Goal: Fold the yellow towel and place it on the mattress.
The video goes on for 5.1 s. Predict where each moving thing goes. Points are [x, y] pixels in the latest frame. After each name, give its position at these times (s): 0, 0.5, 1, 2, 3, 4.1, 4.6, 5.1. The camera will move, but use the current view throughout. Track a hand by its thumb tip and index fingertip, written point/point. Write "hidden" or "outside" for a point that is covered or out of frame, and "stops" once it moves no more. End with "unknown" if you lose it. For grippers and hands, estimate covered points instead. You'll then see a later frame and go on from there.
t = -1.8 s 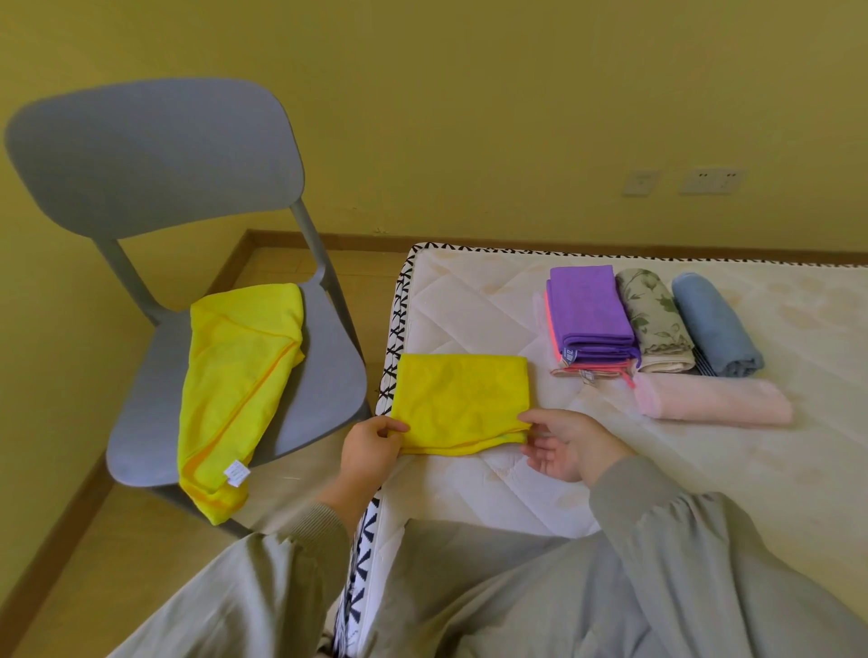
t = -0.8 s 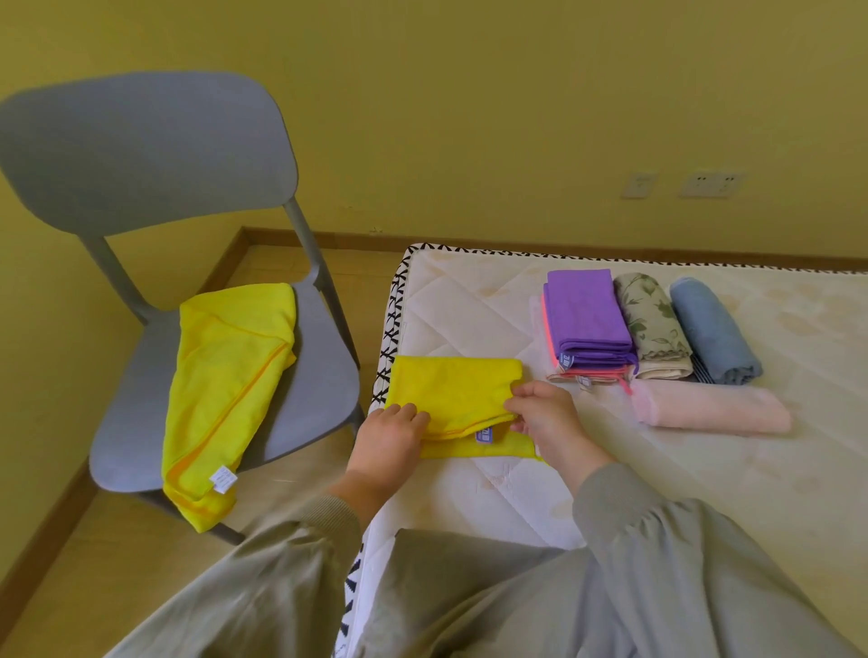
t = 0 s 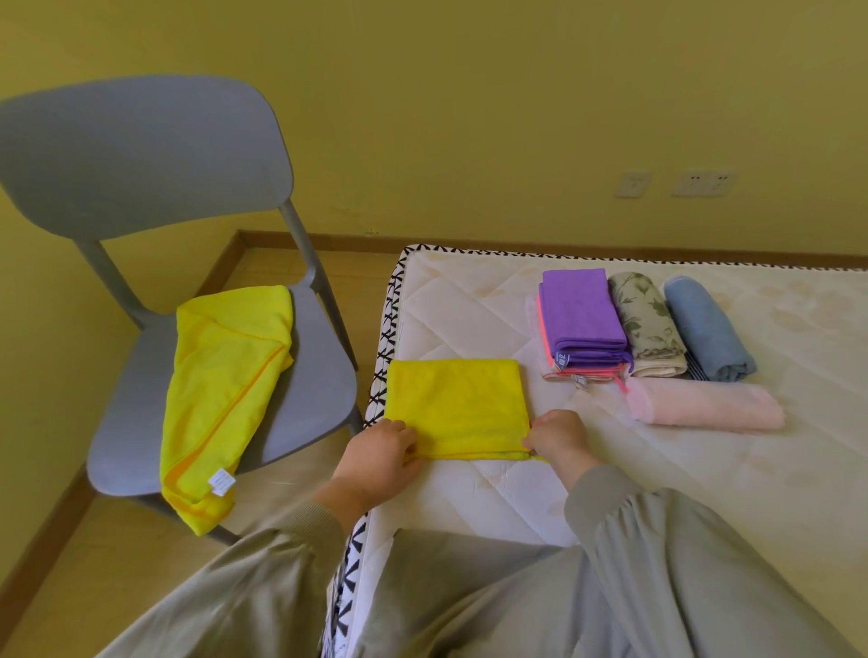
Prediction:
yellow towel: [457, 408] [457, 409] [471, 429] [471, 431] [445, 429] [476, 414] [467, 443] [470, 444]
left hand: [420, 447]/[408, 456] [406, 397]/[388, 406] [401, 424]/[379, 382] [440, 421]/[422, 383] [437, 405]/[445, 396] [446, 383]/[440, 378] [409, 415]/[406, 410] [427, 426]/[420, 418]
right hand: [530, 442]/[526, 442] [506, 404]/[508, 415] [536, 417]/[545, 405] [500, 408]/[525, 377] [463, 390]/[462, 382] [504, 392]/[495, 383] [508, 419]/[507, 419] [503, 428]/[503, 423]

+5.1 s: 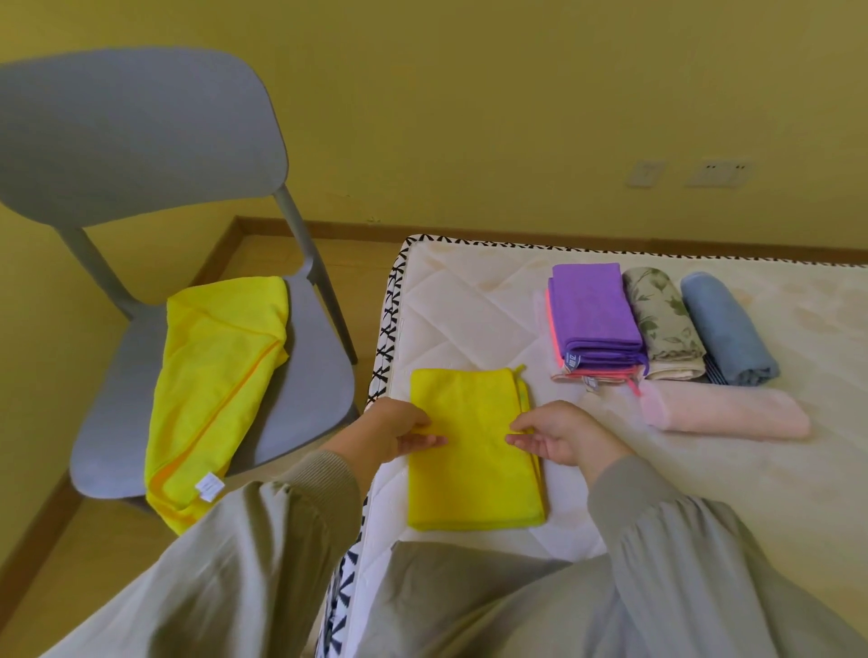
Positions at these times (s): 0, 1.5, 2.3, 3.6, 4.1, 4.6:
yellow towel: [473, 449] [466, 440] [484, 443] [476, 448] [459, 430] [503, 337]
left hand: [428, 429]/[421, 420] [420, 438]/[419, 397] [448, 437]/[460, 402] [468, 456]/[414, 390] [429, 420]/[416, 405] [464, 384]/[458, 362]
right hand: [508, 432]/[508, 426] [497, 420]/[500, 425] [520, 453]/[532, 436] [494, 441]/[521, 436] [481, 422]/[477, 422] [538, 340]/[533, 328]

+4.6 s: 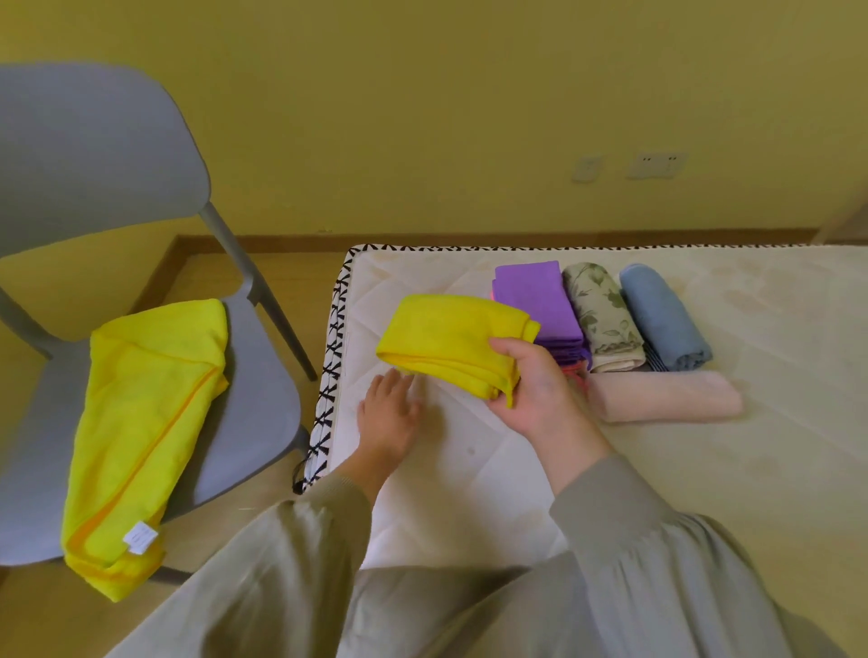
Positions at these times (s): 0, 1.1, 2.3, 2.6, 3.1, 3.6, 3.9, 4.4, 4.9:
yellow towel: [454, 341] [529, 283] [532, 311] [533, 299] stops
yellow towel: [144, 427] [144, 427] [144, 427] [144, 427] [144, 427] [145, 400] [151, 407] [144, 332] [248, 386]
left hand: [416, 393]/[410, 371] [438, 411]/[430, 369] [437, 409]/[430, 366] [424, 393]/[413, 352] [247, 408]/[228, 359] [147, 440]/[149, 428] [118, 395]/[130, 405] [66, 233]/[124, 189] [54, 120]/[162, 105]
right hand: [480, 344]/[474, 332] [565, 316]/[537, 281] [504, 302]/[520, 267] [481, 298]/[497, 260] [305, 348]/[323, 310] [230, 417]/[251, 384] [234, 386]/[252, 360] [244, 249]/[256, 205] [233, 240]/[207, 176]

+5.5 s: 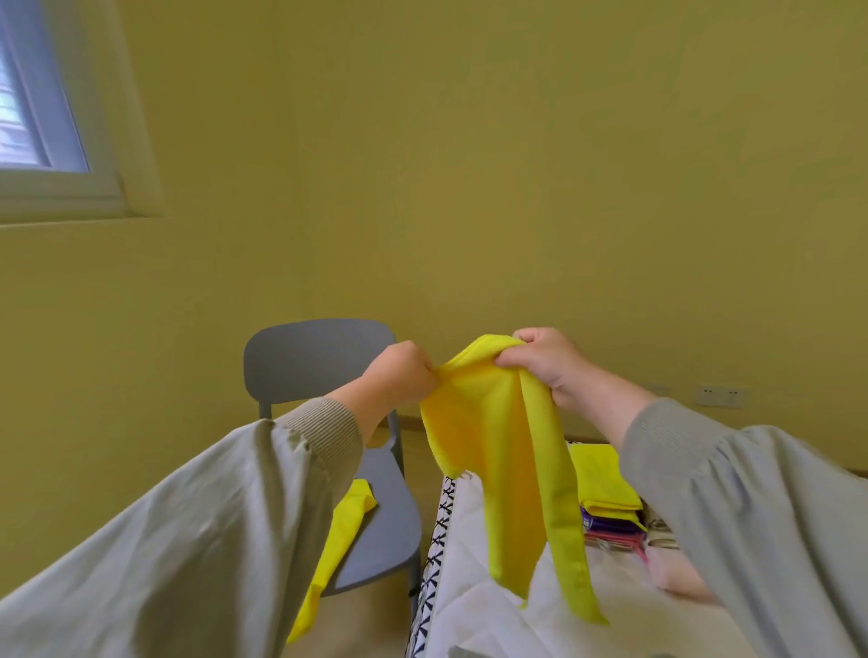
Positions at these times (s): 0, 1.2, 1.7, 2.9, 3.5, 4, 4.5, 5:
yellow towel: [509, 454] [379, 451] [309, 474] [389, 458] [388, 485] [399, 441] [393, 457] [417, 458]
left hand: [413, 379]/[416, 386] [340, 353]/[359, 359] [285, 377]/[282, 383] [218, 375]/[223, 396] [332, 370]/[346, 372] [339, 378]/[341, 388] [289, 405]/[299, 411] [281, 391]/[288, 399]
right hand: [495, 368]/[508, 360] [407, 389]/[428, 347] [373, 352]/[361, 362] [511, 339]/[520, 354] [419, 318]/[400, 307] [400, 315]/[396, 326] [422, 303]/[416, 318] [485, 315]/[501, 333]

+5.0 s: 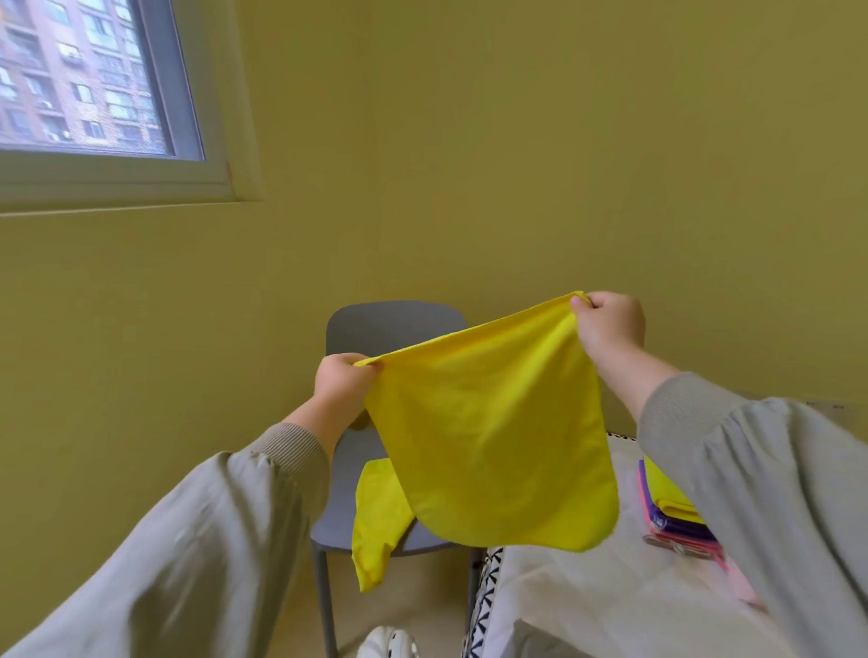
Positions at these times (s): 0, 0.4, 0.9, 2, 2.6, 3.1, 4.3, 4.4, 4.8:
yellow towel: [499, 434] [508, 429] [561, 514] [550, 496] [546, 536] [548, 540] [552, 549] stops
left hand: [375, 361]/[381, 369] [400, 323]/[408, 348] [457, 374]/[448, 396] [479, 420]/[487, 426] [468, 544]/[475, 535] [462, 570]/[477, 560] [551, 559]/[533, 521] stops
right hand: [576, 300]/[595, 318] [637, 307]/[642, 329] [646, 367]/[656, 384] [623, 426]/[617, 430] [629, 579]/[632, 575] [647, 596]/[646, 598] [589, 528]/[603, 509] [593, 525]/[610, 506] [598, 549]/[621, 531]

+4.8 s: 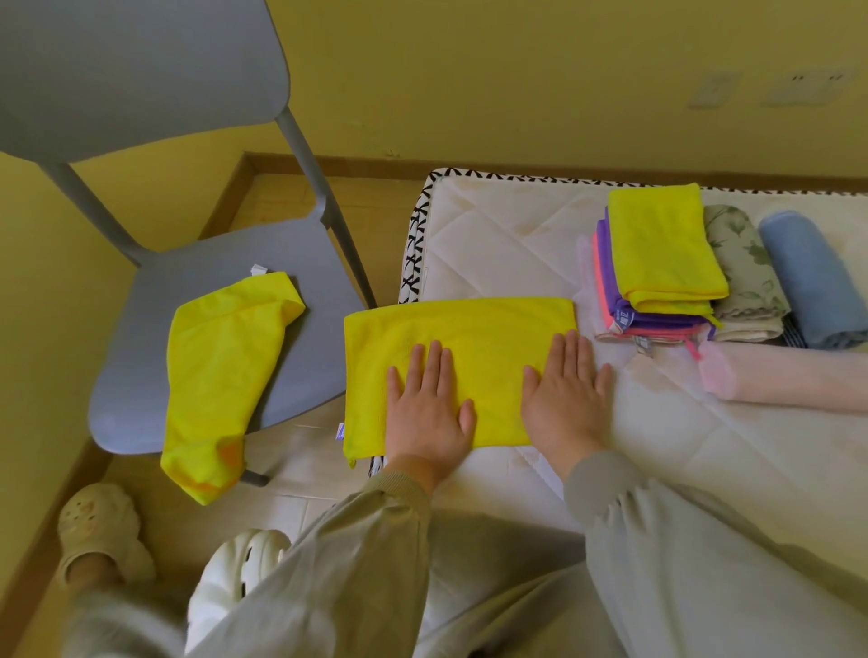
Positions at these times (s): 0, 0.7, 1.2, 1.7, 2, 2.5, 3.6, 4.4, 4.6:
yellow towel: [472, 374] [462, 376] [462, 374] [471, 373] [475, 375] [469, 374] [320, 424] [217, 450] [214, 432]
left hand: [469, 395]/[442, 345] [355, 354]/[350, 325] [351, 308]/[350, 316] [460, 380]/[454, 338] [468, 393]/[457, 346] [468, 393]/[457, 346] [160, 262]/[162, 141] outside outside
right hand: [532, 363]/[563, 330] [462, 367]/[472, 328] [462, 368]/[471, 329] [483, 374]/[490, 334] [533, 371]/[555, 345] [558, 342]/[559, 363] [260, 238]/[189, 209] [309, 145]/[297, 145] [376, 130]/[271, 56]

